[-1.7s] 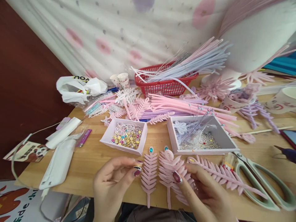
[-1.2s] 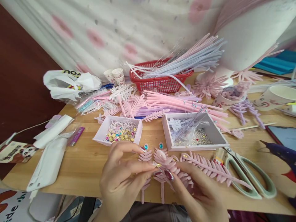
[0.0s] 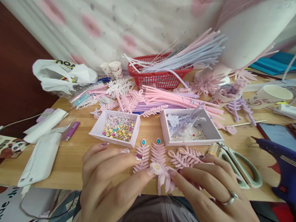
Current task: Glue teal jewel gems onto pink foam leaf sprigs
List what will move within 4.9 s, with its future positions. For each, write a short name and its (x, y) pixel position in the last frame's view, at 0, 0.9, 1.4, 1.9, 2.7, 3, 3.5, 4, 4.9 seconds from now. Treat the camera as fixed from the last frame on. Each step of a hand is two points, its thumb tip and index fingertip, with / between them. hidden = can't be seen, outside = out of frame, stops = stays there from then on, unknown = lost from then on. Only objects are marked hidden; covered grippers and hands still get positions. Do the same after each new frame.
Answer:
pink leaf sprig: (164, 177) (169, 171) (172, 186) (169, 182) (169, 170) (168, 173) (167, 177) (168, 172) (175, 171)
gold jewel gem: (157, 166) (156, 164) (159, 177) (152, 172) (158, 159) hidden hidden hidden (164, 160)
left hand: (136, 172)/(148, 174) (146, 155)/(151, 161) unknown
right hand: (192, 176)/(171, 176) (177, 171)/(169, 172) (188, 183)/(174, 185) (181, 183)/(172, 186) (169, 176)/(167, 175) (176, 177)/(169, 178) (176, 179)/(168, 179) (170, 176)/(171, 180) (180, 168)/(173, 170)

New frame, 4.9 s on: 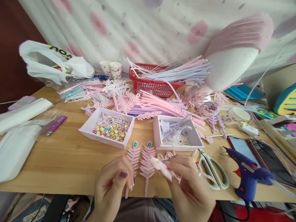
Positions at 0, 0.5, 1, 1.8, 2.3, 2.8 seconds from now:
pink leaf sprig: (166, 170) (162, 168) (162, 166) (161, 166) (148, 178) (109, 162)
gold jewel gem: (156, 160) (146, 168) (146, 166) (145, 167) (133, 168) (98, 153)
left hand: (125, 168)/(128, 194) (121, 165)/(124, 170) (138, 166)/(144, 172) (139, 165)/(141, 174) (109, 163)/(111, 162) (47, 161)/(45, 166)
right hand: (169, 168)/(164, 169) (175, 167)/(163, 171) (174, 166)/(163, 173) (173, 167)/(163, 170) (171, 192)/(162, 190) (116, 172)/(109, 170)

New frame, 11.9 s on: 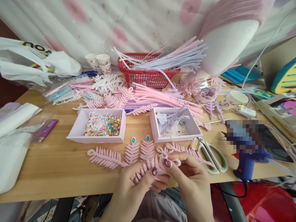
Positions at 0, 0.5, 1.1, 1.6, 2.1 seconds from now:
pink leaf sprig: (154, 168) (151, 160) (158, 163) (165, 166) (163, 166)
left hand: (163, 167)/(166, 174) (157, 160)/(158, 158) (164, 158)/(161, 154) (182, 168)/(176, 167) (179, 168)/(173, 164)

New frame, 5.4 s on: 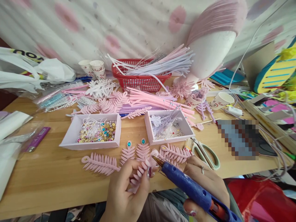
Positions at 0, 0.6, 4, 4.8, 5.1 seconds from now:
pink leaf sprig: (140, 173) (140, 171) hidden hidden (158, 155)
blue hot glue gun: hidden (196, 190) (232, 141) stops
gold jewel gem: hidden hidden hidden (99, 123) (104, 130)
left hand: (147, 168)/(149, 173) (146, 169)/(149, 173) (92, 119)/(94, 120) (97, 127)/(92, 122) (101, 133)/(94, 127)

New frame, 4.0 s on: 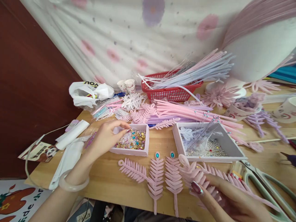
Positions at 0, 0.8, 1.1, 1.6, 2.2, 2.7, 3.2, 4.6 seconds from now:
pink leaf sprig: hidden hidden (193, 176) (194, 170) (195, 170) (190, 171) (187, 176) (184, 185)
gold jewel gem: hidden (134, 134) (138, 141) (162, 158) (169, 160) (165, 159) (170, 167) (172, 172)
left hand: (127, 130)/(129, 130) (132, 137)/(128, 133) (137, 144)/(131, 137) (164, 164)/(159, 157) (169, 165)/(165, 158) (165, 162)/(161, 159) (164, 165)/(167, 170) (166, 170)/(168, 166)

